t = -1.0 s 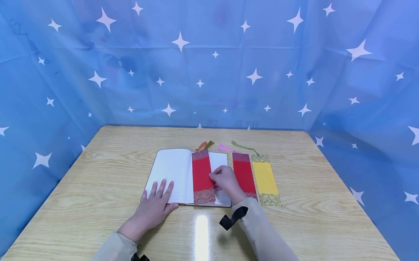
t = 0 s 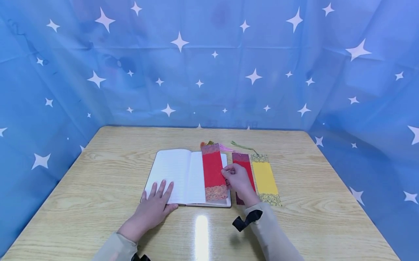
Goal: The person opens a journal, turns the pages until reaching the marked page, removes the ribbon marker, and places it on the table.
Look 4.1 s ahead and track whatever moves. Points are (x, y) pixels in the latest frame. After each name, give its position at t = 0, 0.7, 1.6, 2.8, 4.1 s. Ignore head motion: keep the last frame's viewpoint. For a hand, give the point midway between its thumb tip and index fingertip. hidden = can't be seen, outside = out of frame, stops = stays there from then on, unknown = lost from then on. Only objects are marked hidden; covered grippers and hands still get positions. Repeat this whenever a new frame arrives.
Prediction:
red bookmark with tassel: (213, 172) (230, 170) (251, 172) (274, 172) (289, 179)
right hand: (227, 171) (244, 170) (265, 171) (290, 172) (306, 181)

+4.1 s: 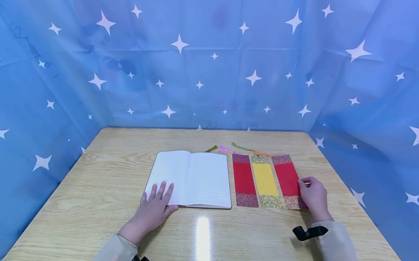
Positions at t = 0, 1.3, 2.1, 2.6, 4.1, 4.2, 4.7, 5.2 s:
right hand: (306, 182) (287, 183) (256, 185) (239, 189) (225, 192) (225, 191) (222, 187) (221, 182)

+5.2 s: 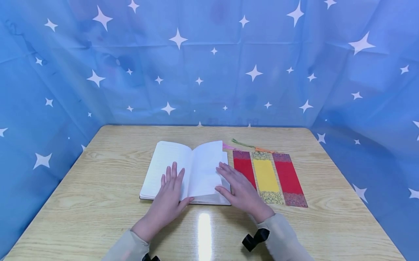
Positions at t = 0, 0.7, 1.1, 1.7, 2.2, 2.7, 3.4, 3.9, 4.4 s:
left hand: (192, 185) (180, 179) (178, 180) (181, 186) (184, 188) (185, 190) unknown
right hand: (221, 180) (224, 181) (226, 185) (227, 188) (226, 192) (226, 194) (224, 193) (222, 190) (219, 188)

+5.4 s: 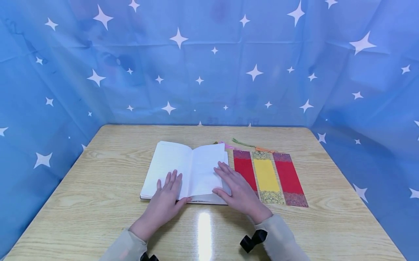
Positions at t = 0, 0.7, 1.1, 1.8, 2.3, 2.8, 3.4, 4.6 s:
left hand: (191, 186) (192, 184) (186, 180) (178, 181) (179, 184) (180, 188) (183, 189) (183, 192)
right hand: (219, 181) (217, 181) (218, 181) (220, 183) (222, 185) (224, 189) (225, 192) (227, 201)

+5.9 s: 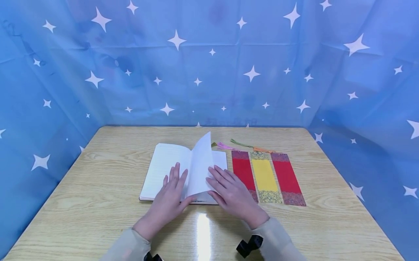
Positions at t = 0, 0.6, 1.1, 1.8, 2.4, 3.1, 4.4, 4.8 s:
left hand: (195, 185) (186, 178) (178, 178) (179, 183) (184, 187) (183, 192) unknown
right hand: (212, 186) (212, 183) (214, 187) (219, 189) (221, 191) unknown

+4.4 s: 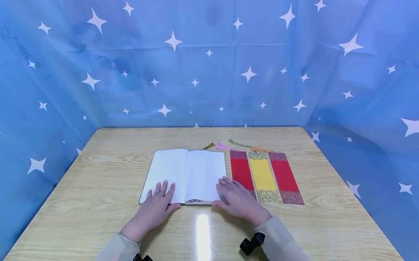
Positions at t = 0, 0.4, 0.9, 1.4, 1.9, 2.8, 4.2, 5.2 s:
right hand: (220, 195) (217, 195) (212, 192) (211, 188) (212, 185) (211, 184) (212, 185) (216, 167)

